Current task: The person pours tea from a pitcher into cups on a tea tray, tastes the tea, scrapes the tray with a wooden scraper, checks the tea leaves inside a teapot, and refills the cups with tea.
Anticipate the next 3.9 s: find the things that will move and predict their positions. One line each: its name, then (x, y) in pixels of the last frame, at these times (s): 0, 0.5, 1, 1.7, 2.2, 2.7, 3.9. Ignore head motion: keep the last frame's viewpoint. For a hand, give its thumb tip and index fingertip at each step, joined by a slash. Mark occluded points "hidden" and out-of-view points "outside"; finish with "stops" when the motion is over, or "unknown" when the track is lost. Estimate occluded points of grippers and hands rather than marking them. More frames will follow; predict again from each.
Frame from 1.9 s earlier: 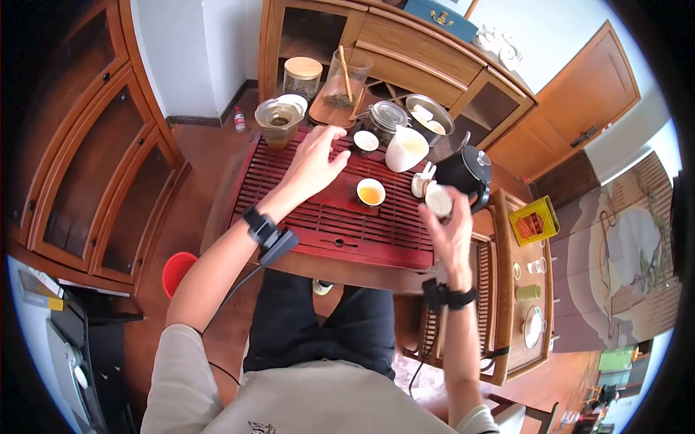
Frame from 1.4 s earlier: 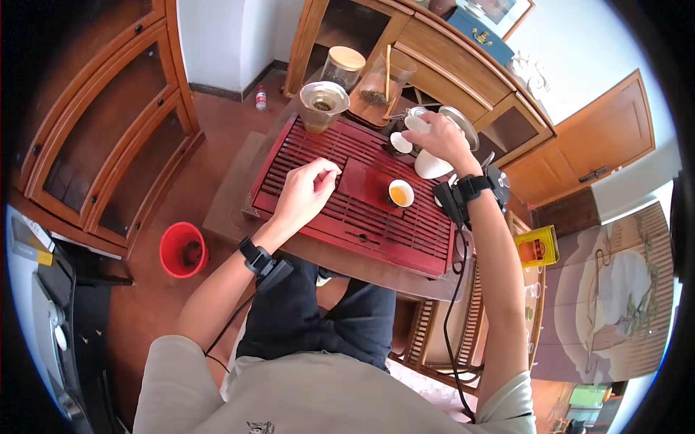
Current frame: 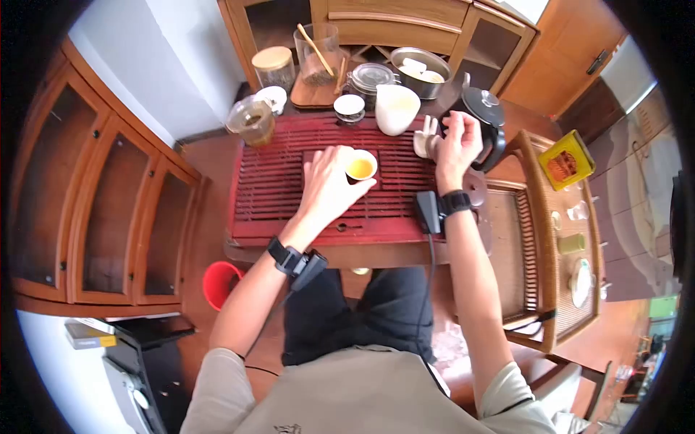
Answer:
small white-lined teacup: (361, 166) (242, 101) (247, 101) (341, 82) (355, 102) stops
left hand: (371, 183)/(355, 156) (254, 117)/(239, 86) (234, 113)/(252, 79) (358, 96)/(337, 76) (354, 108)/(338, 84) outside/(167, 412) (146, 263)/(184, 272)
right hand: (460, 114)/(456, 115) (454, 116)/(451, 117) (454, 117)/(452, 117) (454, 117)/(453, 118) (454, 117)/(453, 119) (457, 118)/(454, 120) (439, 160)/(449, 121)

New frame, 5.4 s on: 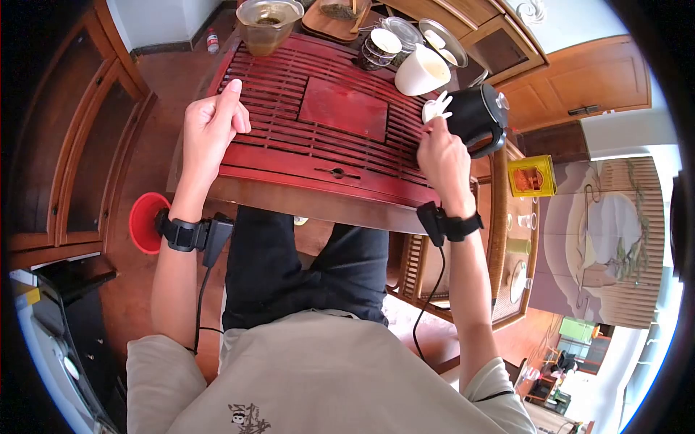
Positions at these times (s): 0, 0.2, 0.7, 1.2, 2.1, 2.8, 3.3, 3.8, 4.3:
wooden scraper: hidden hidden (365, 117) (412, 136) (406, 122) hidden hidden hidden (411, 139)
right hand: (429, 133)/(433, 128) (408, 130)/(413, 126) (376, 99)/(381, 96) (418, 117)/(422, 117) (414, 101)/(418, 100) (349, 78)/(352, 78) (437, 134)/(438, 134) (265, 86)/(272, 90) (420, 118)/(421, 118)

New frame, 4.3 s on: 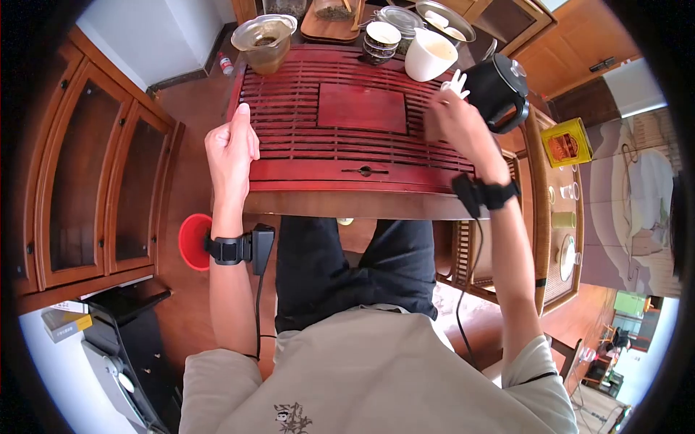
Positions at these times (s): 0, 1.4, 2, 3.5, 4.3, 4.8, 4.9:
wooden scraper: (432, 125) (448, 112) (309, 80) (309, 74) (420, 103) (295, 99) (290, 110)
left hand: (242, 104)/(245, 150) (249, 105)/(252, 149) (249, 105)/(254, 149) (251, 105)/(255, 149) (253, 107)/(255, 152) (253, 105)/(254, 148) (255, 110)/(256, 136)
right hand: (437, 103)/(438, 102) (447, 96)/(448, 91) (315, 77)/(313, 79) (313, 69)/(309, 78) (429, 103)/(424, 108) (299, 90)/(295, 96) (290, 100)/(292, 101)

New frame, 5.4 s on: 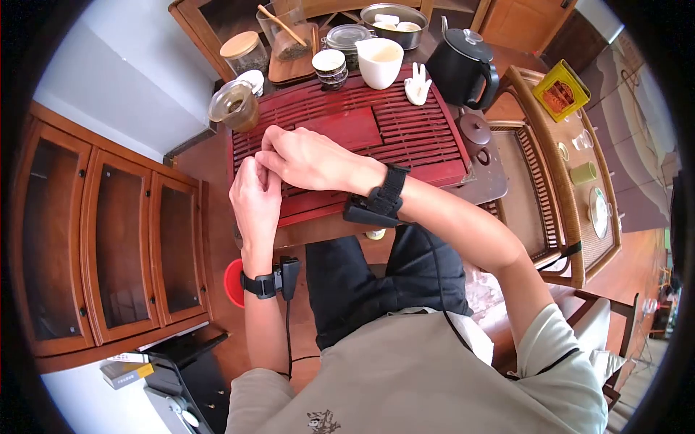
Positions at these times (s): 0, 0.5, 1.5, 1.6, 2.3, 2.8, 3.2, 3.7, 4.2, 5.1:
wooden scraper: (293, 140) (318, 121) (220, 165) (221, 164) (336, 130) (227, 165) (227, 158) (238, 151) (282, 140) (285, 149)
left hand: (274, 165)/(264, 163) (320, 122)/(320, 124) (220, 163)/(223, 174) (221, 161)/(224, 172) (334, 130)/(327, 143) (227, 162)/(227, 175) (226, 154)/(228, 171) (236, 147)/(235, 165) (278, 140)/(275, 160) (283, 148)/(281, 165)
right hand: (264, 157)/(277, 151) (427, 108)/(428, 106) (425, 116)/(426, 114) (425, 115)/(426, 112) (423, 116)/(424, 114) stops

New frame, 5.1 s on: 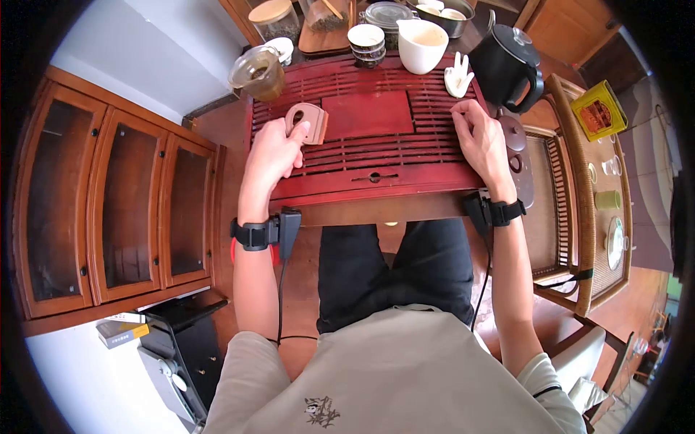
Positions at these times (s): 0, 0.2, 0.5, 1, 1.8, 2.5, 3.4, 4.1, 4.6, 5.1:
wooden scraper: (308, 124) (281, 139) (249, 156) (369, 132) (241, 169) (442, 131) (285, 104) (384, 92) (437, 108) (428, 113)
left hand: (307, 122)/(302, 140) (279, 137)/(277, 156) (247, 156)/(249, 175) (369, 134)/(353, 148) (243, 166)/(241, 187) (434, 131)/(417, 141) (293, 113)/(285, 117) (389, 108)/(380, 108) (443, 131)/(433, 126) (287, 121)/(284, 134)
right hand: (458, 113)/(459, 111) (457, 114)/(459, 113) (456, 115)/(457, 112) (457, 114)/(458, 110) (456, 116)/(457, 113) (456, 114)/(457, 111) (456, 115)/(457, 112) (455, 115)/(455, 113) (449, 116)/(451, 117) (437, 116)/(435, 106)

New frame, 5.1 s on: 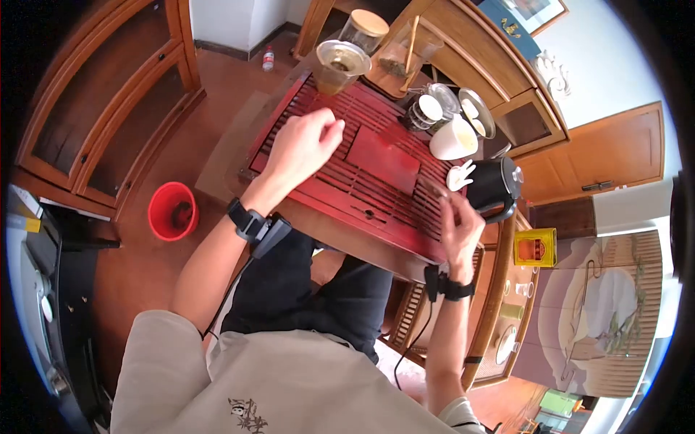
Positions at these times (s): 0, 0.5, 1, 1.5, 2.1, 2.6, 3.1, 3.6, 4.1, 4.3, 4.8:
wooden scraper: (438, 192) (357, 108) (350, 107) (404, 152) (375, 120) (361, 101) (366, 104) (377, 117) (383, 96) (371, 95) (375, 154)
left hand: (343, 126)/(329, 132) (322, 112)/(316, 129) stops
right hand: (443, 198)/(446, 191) (373, 120)/(371, 105) (365, 119)/(362, 102) (421, 163)/(416, 151) (395, 128)/(389, 116) (378, 111)/(374, 97) (381, 116)/(382, 101) (397, 121)/(399, 126) (391, 99)/(396, 107) (382, 98)/(387, 106) (391, 168)/(390, 166)

